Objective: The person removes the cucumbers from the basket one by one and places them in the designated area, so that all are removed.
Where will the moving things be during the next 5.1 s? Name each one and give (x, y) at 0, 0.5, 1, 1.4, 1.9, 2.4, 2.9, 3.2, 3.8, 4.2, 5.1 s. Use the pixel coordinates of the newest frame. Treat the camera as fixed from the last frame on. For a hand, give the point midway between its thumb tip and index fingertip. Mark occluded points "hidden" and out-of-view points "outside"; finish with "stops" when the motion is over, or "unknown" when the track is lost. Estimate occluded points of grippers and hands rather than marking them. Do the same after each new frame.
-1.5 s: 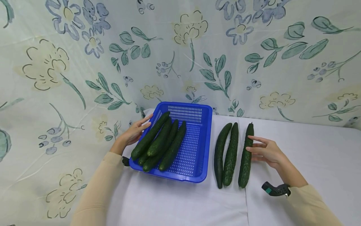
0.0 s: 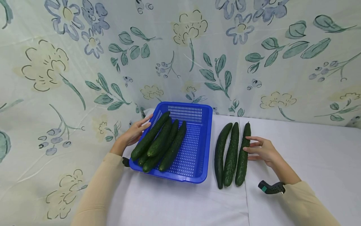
right hand: (249, 143) (251, 144) (253, 140) (250, 132) (234, 120) (211, 116) (193, 121) (187, 123) (181, 129) (179, 133) (177, 138)

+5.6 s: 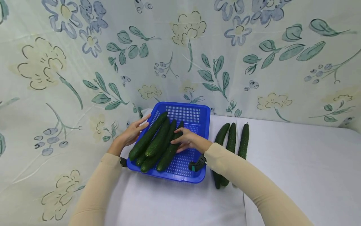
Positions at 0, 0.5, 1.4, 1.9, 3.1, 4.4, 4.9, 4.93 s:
long dark green cucumber: (171, 148) (172, 147) (173, 147) (175, 145) (188, 145) (223, 151) (241, 152) (241, 152)
right hand: (175, 138) (176, 137) (178, 133) (180, 131) (193, 127) (226, 131) (244, 133) (245, 133)

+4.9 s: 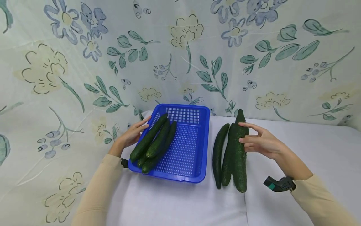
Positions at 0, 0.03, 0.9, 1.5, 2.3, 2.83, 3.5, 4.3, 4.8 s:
long dark green cucumber: (240, 151) (240, 151) (257, 155) stops
right hand: (243, 132) (244, 132) (260, 137) (261, 140) (259, 141) (259, 141) (266, 136) (246, 120) (222, 112)

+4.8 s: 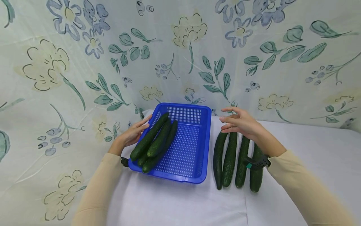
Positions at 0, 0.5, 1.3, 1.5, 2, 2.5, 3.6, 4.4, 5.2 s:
thick green cucumber: (160, 139) (160, 139) (160, 139) (160, 139) (160, 139) (159, 140) (163, 136) (175, 135) (188, 134)
right hand: (224, 114) (201, 117) (174, 125) (171, 126) (164, 129) (162, 130) (166, 129) (176, 126) (190, 124)

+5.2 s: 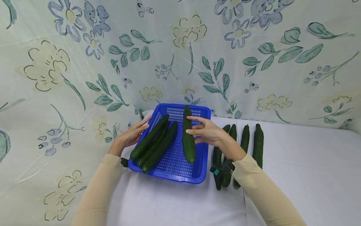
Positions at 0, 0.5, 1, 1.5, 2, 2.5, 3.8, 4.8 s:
thick green cucumber: (188, 134) (198, 136) (212, 140) (225, 142) (234, 144) (245, 146) (274, 159) (275, 161)
right hand: (190, 124) (200, 126) (214, 128) (227, 130) (236, 133) (247, 135) (275, 148) (276, 150)

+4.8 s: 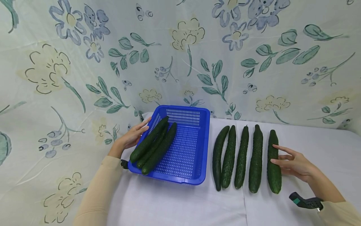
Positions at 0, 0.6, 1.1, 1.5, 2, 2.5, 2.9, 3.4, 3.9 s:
right hand: (275, 151) (270, 152) (273, 153) (277, 147) (268, 135) (247, 123) (225, 118) (197, 122) (178, 127)

